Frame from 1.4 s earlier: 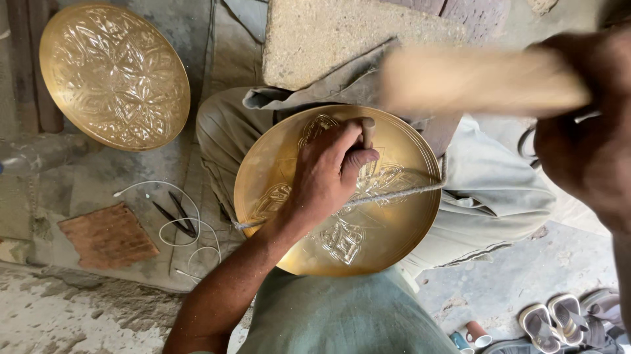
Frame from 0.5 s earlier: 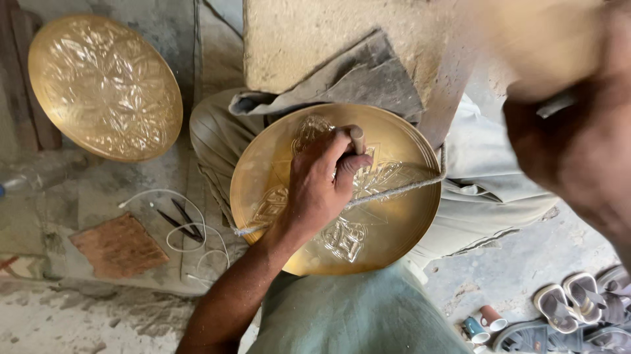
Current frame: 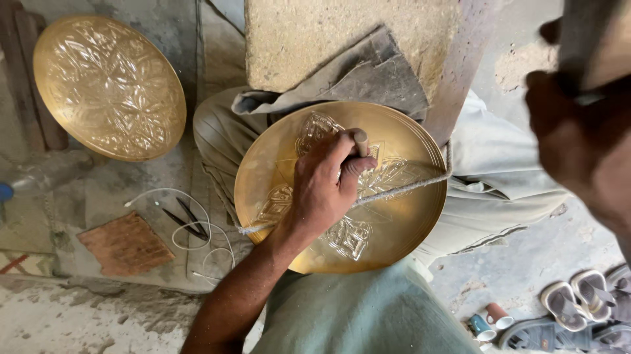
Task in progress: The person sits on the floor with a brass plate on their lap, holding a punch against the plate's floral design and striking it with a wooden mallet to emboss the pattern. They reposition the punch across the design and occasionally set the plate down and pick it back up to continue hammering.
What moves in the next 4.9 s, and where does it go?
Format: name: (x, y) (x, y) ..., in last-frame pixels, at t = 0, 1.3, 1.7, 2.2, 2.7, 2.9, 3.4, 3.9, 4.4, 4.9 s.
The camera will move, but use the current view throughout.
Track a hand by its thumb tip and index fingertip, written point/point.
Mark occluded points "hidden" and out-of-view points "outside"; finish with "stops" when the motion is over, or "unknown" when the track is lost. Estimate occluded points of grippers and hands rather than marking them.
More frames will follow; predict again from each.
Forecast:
small metal punch: (362, 148) (363, 162) (328, 132) (414, 139) (391, 146) (405, 147) (399, 146) (392, 151) (385, 150) (375, 153)
flat wooden mallet stick: (596, 49) (573, 82) (569, 144) (570, 211) (438, 164) (546, 169) (526, 174) (505, 163) (538, 173) (527, 173)
left hand: (373, 156)/(362, 148) (372, 170)/(362, 162) (357, 147)/(346, 137) (390, 153)/(411, 131) (372, 148)/(403, 138) (377, 152)/(405, 140) (367, 148)/(400, 143) (363, 153)/(391, 147) (357, 154)/(383, 147) (343, 156)/(379, 148)
right hand: (529, 91)/(495, 57) (499, 109)/(491, 87) (529, 175)/(562, 175) (524, 220)/(547, 212) (462, 220)/(492, 199) (475, 221)/(507, 209) (482, 219)/(495, 203) (480, 208)/(495, 195) (486, 202)/(499, 189) (492, 205)/(505, 187)

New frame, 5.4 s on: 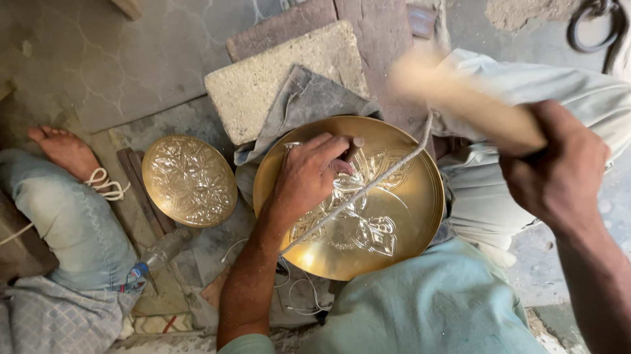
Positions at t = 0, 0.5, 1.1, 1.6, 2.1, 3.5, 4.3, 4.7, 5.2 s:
small metal punch: (353, 149) (351, 154) (272, 189) (272, 242) (241, 264) (273, 247) (367, 185) (370, 184) (379, 193)
flat wooden mallet stick: (488, 113) (458, 133) (505, 129) (451, 219) (459, 233) (459, 233) (536, 192) (519, 68) (449, 130)
thick whitish rope: (356, 197) (356, 197) (356, 197) (356, 197) (312, 192) (336, 170) stops
left hand: (330, 163)/(348, 146) (329, 165)/(349, 146) (290, 190)/(280, 185) (286, 250)/(271, 234) (256, 264)/(248, 259) (288, 247)/(276, 235) (383, 196)/(371, 181) (386, 192)/(371, 181) (388, 194)/(380, 195)
right hand: (502, 153)/(506, 134) (494, 161)/(495, 140) (519, 186)/(531, 162) (445, 220)/(441, 215) (402, 153)/(414, 127) (463, 173)/(462, 167) (483, 175)/(484, 153) (507, 132)/(515, 80) (457, 114)/(413, 95)

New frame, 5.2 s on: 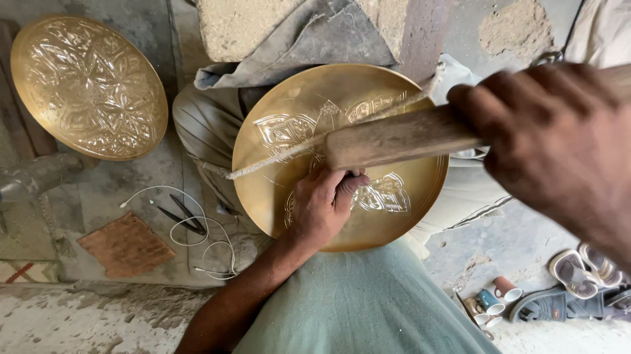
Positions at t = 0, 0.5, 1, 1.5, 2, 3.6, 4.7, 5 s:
flat wooden mallet stick: (454, 128) (452, 134) (450, 139) (461, 149) (462, 155) (467, 158) (483, 154) (498, 146)
left hand: (365, 176)/(355, 174) (366, 177)/(357, 171) (366, 183)/(356, 174) (369, 186)/(359, 175) (369, 189)/(364, 177) (270, 35)/(267, 12) (352, 191)/(349, 173) (352, 193)/(350, 173)
right hand: (485, 114)/(455, 76) (502, 120)/(476, 89) (502, 139)/(472, 106) (505, 145)/(488, 120) (501, 159)/(496, 112) (423, 199)/(450, 176) (483, 175)/(500, 146) (475, 180)/(480, 154)

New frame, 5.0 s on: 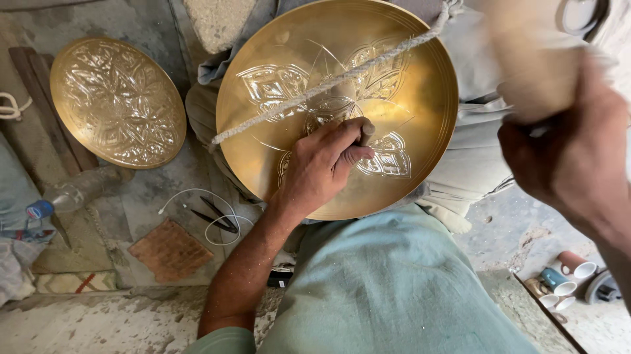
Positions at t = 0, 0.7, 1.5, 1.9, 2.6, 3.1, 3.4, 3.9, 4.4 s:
small metal punch: (366, 135) (361, 143) (367, 152) (367, 155) (362, 160) (361, 164) (366, 164) (367, 168) (364, 170)
flat wooden mallet stick: (534, 69) (485, 114) (540, 99) (493, 131) (480, 148) (476, 155) (525, 138) (532, 142) (530, 149)
left hand: (371, 152)/(365, 130) (368, 156)/(364, 134) (363, 165)/(368, 148) (355, 166)/(370, 146) (354, 171)/(370, 151) (358, 173)/(367, 154) (355, 173)/(368, 155) (347, 173)/(367, 157) (350, 176)/(364, 160)
right hand: (510, 109)/(511, 74) (535, 122)/(519, 83) (509, 148)/(511, 105) (500, 151)/(512, 109) (500, 155)/(491, 121) (488, 160)/(489, 129) (482, 169)/(500, 127) (479, 177)/(495, 137) (484, 177)/(496, 137)

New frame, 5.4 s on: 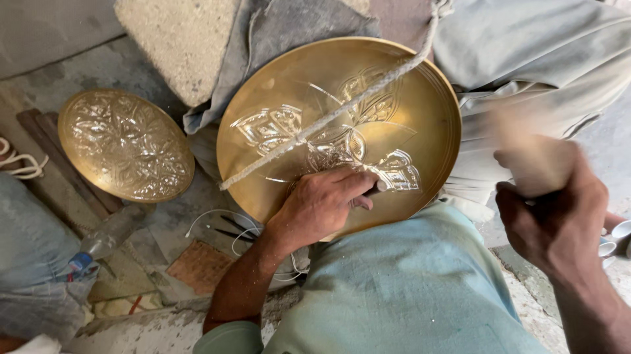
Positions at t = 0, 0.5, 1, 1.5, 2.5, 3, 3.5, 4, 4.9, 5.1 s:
small metal punch: (378, 187) (341, 186) (264, 198) (311, 151) (315, 145) (312, 148) (306, 157) (306, 168) (308, 172) (309, 173)
flat wooden mallet stick: (532, 157) (494, 173) (554, 116) (551, 66) (414, 41) outside (375, 21) (364, 59) (342, 130) (310, 86)
left hand: (368, 202)/(373, 183) (348, 192)/(342, 185) (284, 196)/(267, 187) (325, 162)/(311, 152) (320, 158)/(309, 150) (321, 162)/(308, 154) (315, 168)/(301, 158) (313, 178)/(303, 166) (321, 176)/(313, 180) (320, 180)/(310, 180)
right hand: (502, 191)/(515, 146) (521, 199)/(527, 162) (518, 174)/(544, 143) (508, 155)/(530, 102) (465, 83)/(434, 34) (453, 70)/outside (428, 77)/outside (448, 83)/(371, 60) (387, 104)/(329, 65) (374, 94)/(308, 59)

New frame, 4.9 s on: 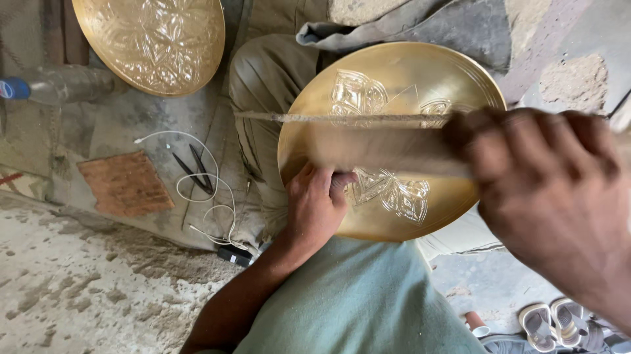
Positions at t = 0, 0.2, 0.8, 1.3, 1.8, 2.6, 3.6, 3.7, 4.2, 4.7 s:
small metal punch: (343, 162) (342, 163) (339, 166) (337, 168) (338, 171) (342, 173) (343, 179) (345, 186) (344, 182) (350, 188)
flat wooden mallet stick: (444, 150) (448, 104) (443, 156) (424, 124) (427, 105) (428, 105) (440, 129) (435, 161) (430, 146) (445, 131)
left hand: (348, 172)/(345, 171) (345, 175)/(342, 170) (344, 181)/(344, 172) (346, 177)/(341, 167) (344, 183)/(342, 175) (354, 184)/(342, 176) (359, 190)/(345, 182) (359, 192)/(344, 185) (360, 194)/(346, 180) (362, 202)/(348, 187)
right hand: (489, 154)/(487, 102) (485, 142)/(478, 87) (473, 137)/(466, 95) (478, 139)/(467, 105) (489, 157)/(465, 109) (479, 152)/(456, 110) (494, 161)/(469, 130) (479, 159)/(464, 126) (483, 157)/(469, 128) (502, 169)/(470, 126)

